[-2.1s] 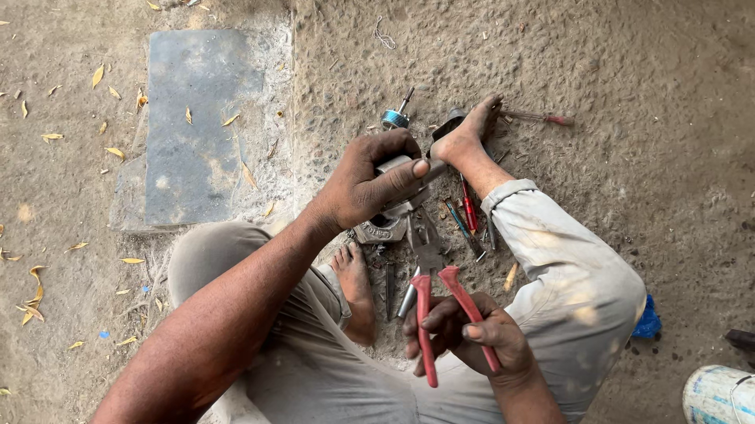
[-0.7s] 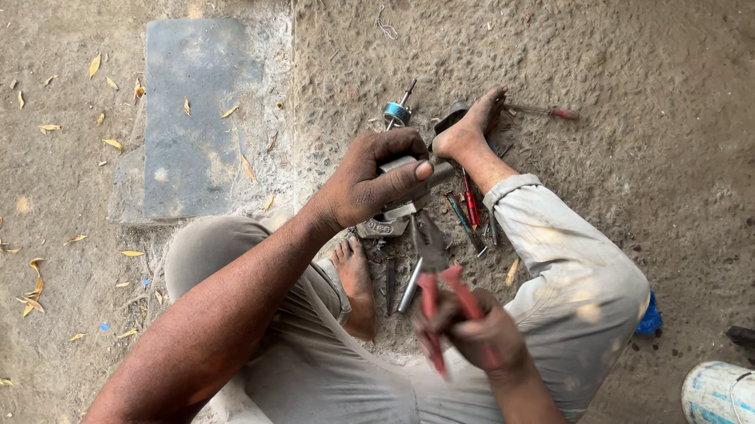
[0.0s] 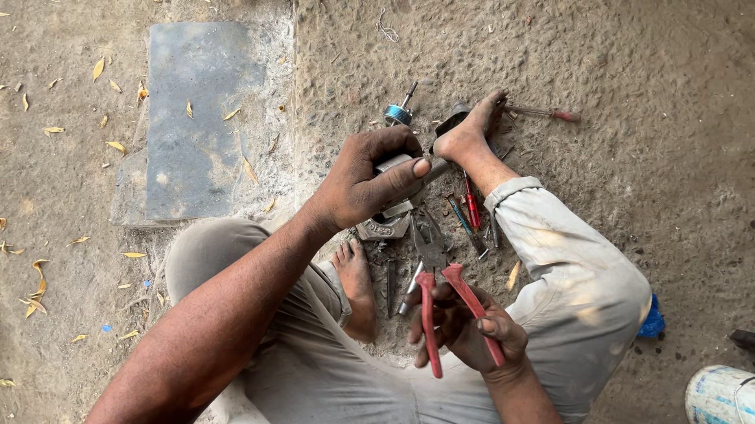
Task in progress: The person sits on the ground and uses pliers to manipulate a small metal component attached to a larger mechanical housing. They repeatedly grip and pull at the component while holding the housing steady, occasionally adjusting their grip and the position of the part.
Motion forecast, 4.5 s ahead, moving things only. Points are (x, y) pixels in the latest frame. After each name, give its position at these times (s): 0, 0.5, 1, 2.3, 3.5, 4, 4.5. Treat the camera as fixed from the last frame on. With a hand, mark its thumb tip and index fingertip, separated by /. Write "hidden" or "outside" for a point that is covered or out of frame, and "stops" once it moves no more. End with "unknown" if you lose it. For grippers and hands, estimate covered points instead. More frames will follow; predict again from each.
red-handled pliers: (442, 284) (424, 271) (447, 288) (449, 291) (420, 274) (441, 293) (433, 252)
left hand: (426, 167)/(415, 171) (428, 167)/(413, 169) (428, 175)/(413, 174) (429, 181)/(418, 176) (435, 175)/(410, 173) (437, 184)/(423, 185) (425, 154)/(408, 163)
right hand: (489, 326)/(437, 289) (432, 318)/(418, 275) (468, 328)/(438, 317) (486, 323)/(442, 315) (417, 310)/(410, 281) (469, 331)/(430, 327) (434, 270)/(438, 259)

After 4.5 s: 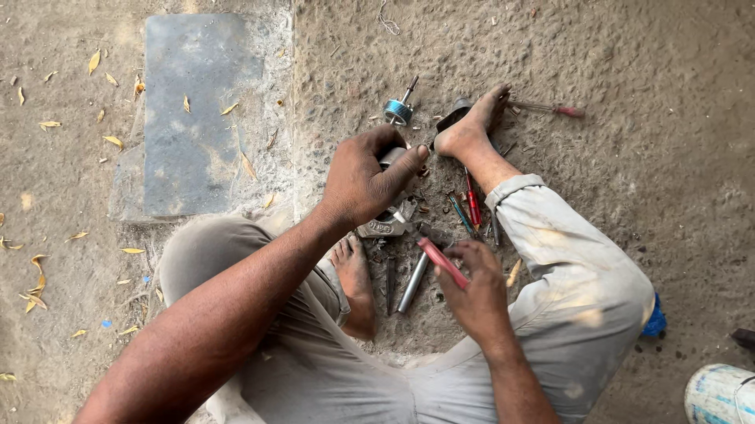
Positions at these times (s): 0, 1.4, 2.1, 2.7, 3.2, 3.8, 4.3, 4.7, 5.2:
red-handled pliers: (433, 251) (509, 262) stops
small metal motor housing: (390, 172) (417, 189) (415, 184) (413, 178) (414, 179) (418, 174) (417, 178) stops
left hand: (425, 153)/(408, 161) (450, 188)/(427, 174) (447, 179)/(425, 172) (445, 173)/(424, 165) (445, 174)/(424, 170) (445, 173)/(428, 162) (446, 174)/(428, 161) (442, 168)/(418, 168) (445, 171)/(421, 169)
right hand: (433, 270)/(437, 258) (427, 218)/(414, 214) (426, 217)/(418, 214) (422, 215)/(419, 207) (422, 212)/(426, 204) (424, 211)/(418, 209) (423, 213)/(424, 206) (427, 212)/(430, 203) (425, 214)/(420, 215)

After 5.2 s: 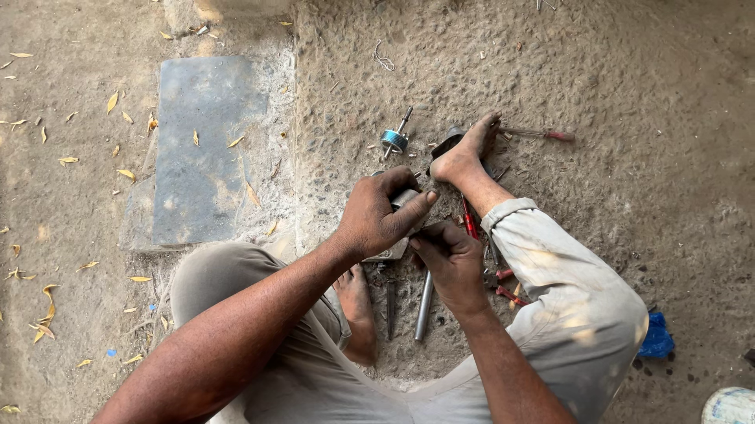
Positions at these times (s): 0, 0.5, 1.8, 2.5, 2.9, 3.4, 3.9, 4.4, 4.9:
small metal motor housing: (405, 206) (405, 208) (398, 204) (412, 228) (402, 203) (442, 215) (427, 226) (425, 204) (420, 208)
square metal end bracket: hidden hidden (444, 232) hidden hidden hidden (447, 229) (468, 224) (473, 224)
left hand: (434, 199)/(412, 197) (432, 201)/(411, 197) (413, 186)/(416, 187) (406, 239)/(415, 217) (413, 210)/(413, 200) (452, 243)/(441, 195) (440, 252)/(441, 207) (442, 225)/(433, 185) (436, 231)/(425, 186)
right hand: (418, 239)/(414, 240) (417, 239)/(411, 240) (460, 233)/(462, 227) (440, 239)/(443, 242) (669, 236)/(660, 235) (631, 264)/(625, 249) (460, 229)/(439, 219) (491, 215)/(456, 204) (500, 215)/(459, 207)

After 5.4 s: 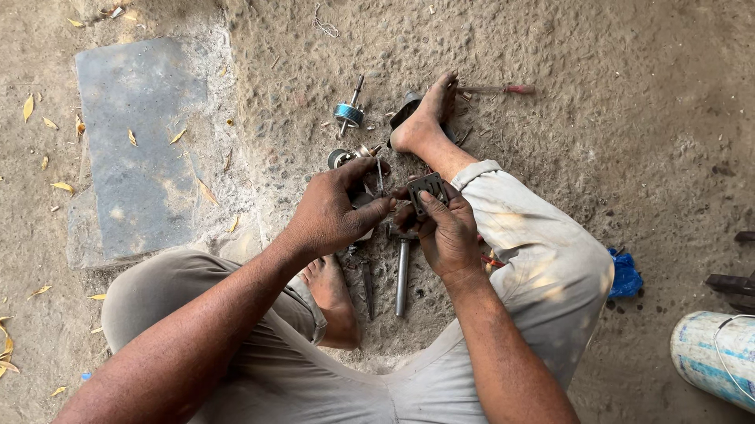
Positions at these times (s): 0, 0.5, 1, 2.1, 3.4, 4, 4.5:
small metal motor housing: (370, 187) (374, 183) (348, 210) (363, 251) hidden hidden hidden
square metal end bracket: (427, 194) (421, 199) (414, 206) hidden (653, 275) (437, 197) (423, 210)
left hand: (387, 206)/(375, 160) (378, 191)/(386, 180) (362, 206)/(360, 213) (395, 215)/(381, 223) (360, 204)/(362, 179) (440, 234)/(445, 156) (411, 241)/(432, 178)
right hand: (426, 194)/(416, 183) (436, 190)/(416, 187) (404, 199)/(399, 200) (498, 301)/(490, 299) (651, 293)/(667, 268) (449, 206)/(446, 175) (436, 214)/(437, 187)

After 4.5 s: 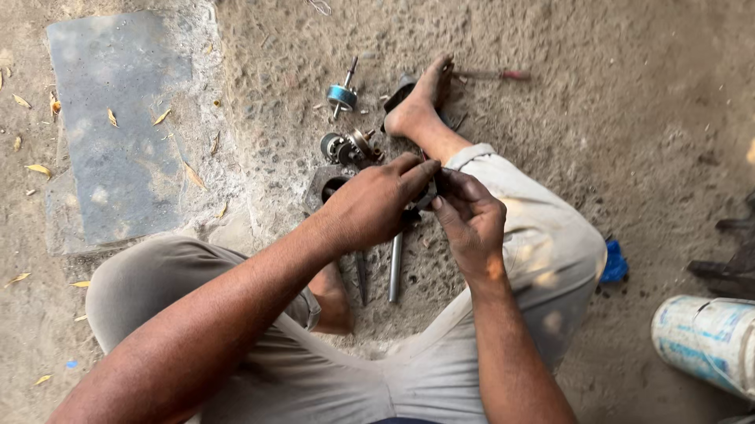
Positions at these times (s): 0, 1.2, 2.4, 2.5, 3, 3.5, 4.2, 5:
square metal end bracket: (425, 193) (426, 193) (383, 140) hidden hidden hidden (384, 131) (382, 131)
left hand: (412, 224)/(435, 161) (431, 218)/(438, 172) (383, 93)/(364, 75) (383, 92)/(365, 70) (375, 98)/(355, 73) (374, 110)/(359, 86) (382, 137)/(386, 103) (392, 133)/(387, 114)
right hand: (438, 198)/(439, 170) (440, 197)/(440, 188) (344, 88)/(363, 59) (334, 88)/(355, 57) (349, 188)/(355, 155) (353, 197)/(348, 170) (371, 151)/(387, 106) (387, 153)/(389, 111)

